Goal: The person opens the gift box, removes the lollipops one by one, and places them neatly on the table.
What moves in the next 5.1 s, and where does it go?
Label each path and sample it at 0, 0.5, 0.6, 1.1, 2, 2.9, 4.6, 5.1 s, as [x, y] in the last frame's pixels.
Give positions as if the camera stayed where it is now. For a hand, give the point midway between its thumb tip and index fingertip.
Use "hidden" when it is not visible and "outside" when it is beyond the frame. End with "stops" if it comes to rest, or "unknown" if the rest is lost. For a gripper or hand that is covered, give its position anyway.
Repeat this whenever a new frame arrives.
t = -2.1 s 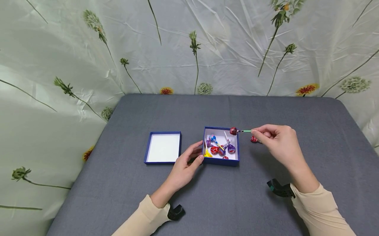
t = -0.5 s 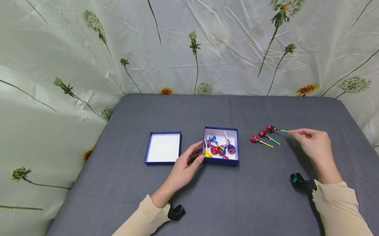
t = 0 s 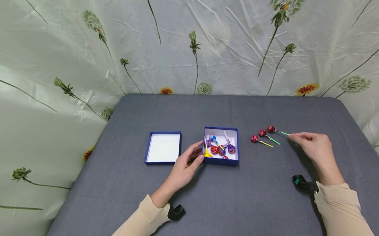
right hand: [291, 136] [290, 139] [290, 140] [289, 141] [288, 139] [230, 147] [224, 144] [228, 142]

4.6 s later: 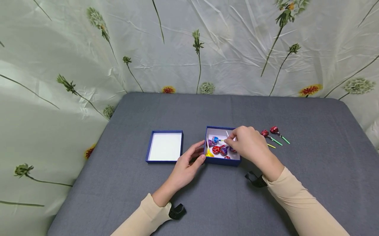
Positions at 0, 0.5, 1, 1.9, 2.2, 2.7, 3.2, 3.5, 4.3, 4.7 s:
blue lollipop with yellow stick: [217, 140] [219, 140] [222, 138] [271, 120] [287, 123] [293, 129] [292, 130] stops
right hand: [226, 144] [230, 142] [236, 141] [288, 128] [303, 131] [308, 138] unknown

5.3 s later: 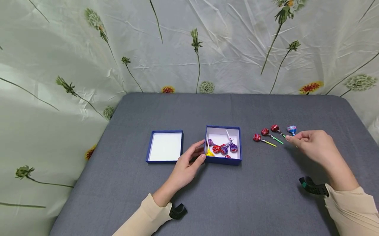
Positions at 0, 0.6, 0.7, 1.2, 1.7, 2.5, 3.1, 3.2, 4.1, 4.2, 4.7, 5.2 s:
right hand: [290, 141] [266, 133] [261, 132] [241, 132] [229, 134] [226, 136] [226, 135] [226, 135] [235, 137] [236, 136] [239, 139] [240, 139]

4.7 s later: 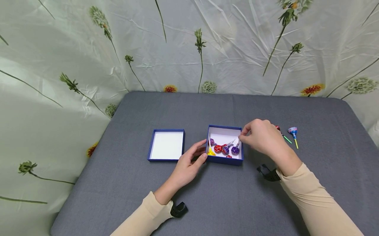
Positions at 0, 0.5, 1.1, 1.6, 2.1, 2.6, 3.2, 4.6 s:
purple lollipop with white stick: [236, 149] [234, 148] [235, 144] [240, 138] [249, 131] [267, 125] [306, 125] [305, 134]
right hand: [241, 139] [242, 139] [246, 137] [254, 132] [265, 126] [286, 122] [328, 127] [322, 146]

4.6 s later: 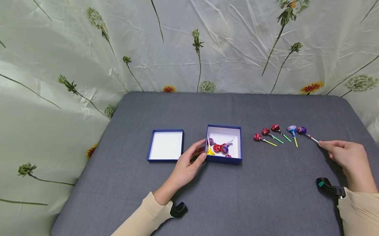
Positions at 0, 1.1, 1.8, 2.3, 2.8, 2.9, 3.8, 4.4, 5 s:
right hand: [321, 144] [325, 147] [322, 138] [302, 129] [276, 122] [270, 121] [221, 133] [212, 137] [211, 138]

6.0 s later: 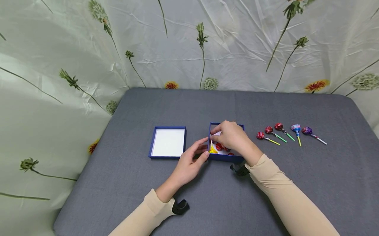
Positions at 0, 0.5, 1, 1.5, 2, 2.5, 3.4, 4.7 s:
yellow lollipop with white stick: [213, 150] [213, 150] [213, 150] [213, 150] [214, 150] [215, 150] [221, 147] [252, 111]
right hand: [209, 137] [209, 135] [209, 136] [210, 136] [213, 135] [220, 139] [235, 143] [268, 112]

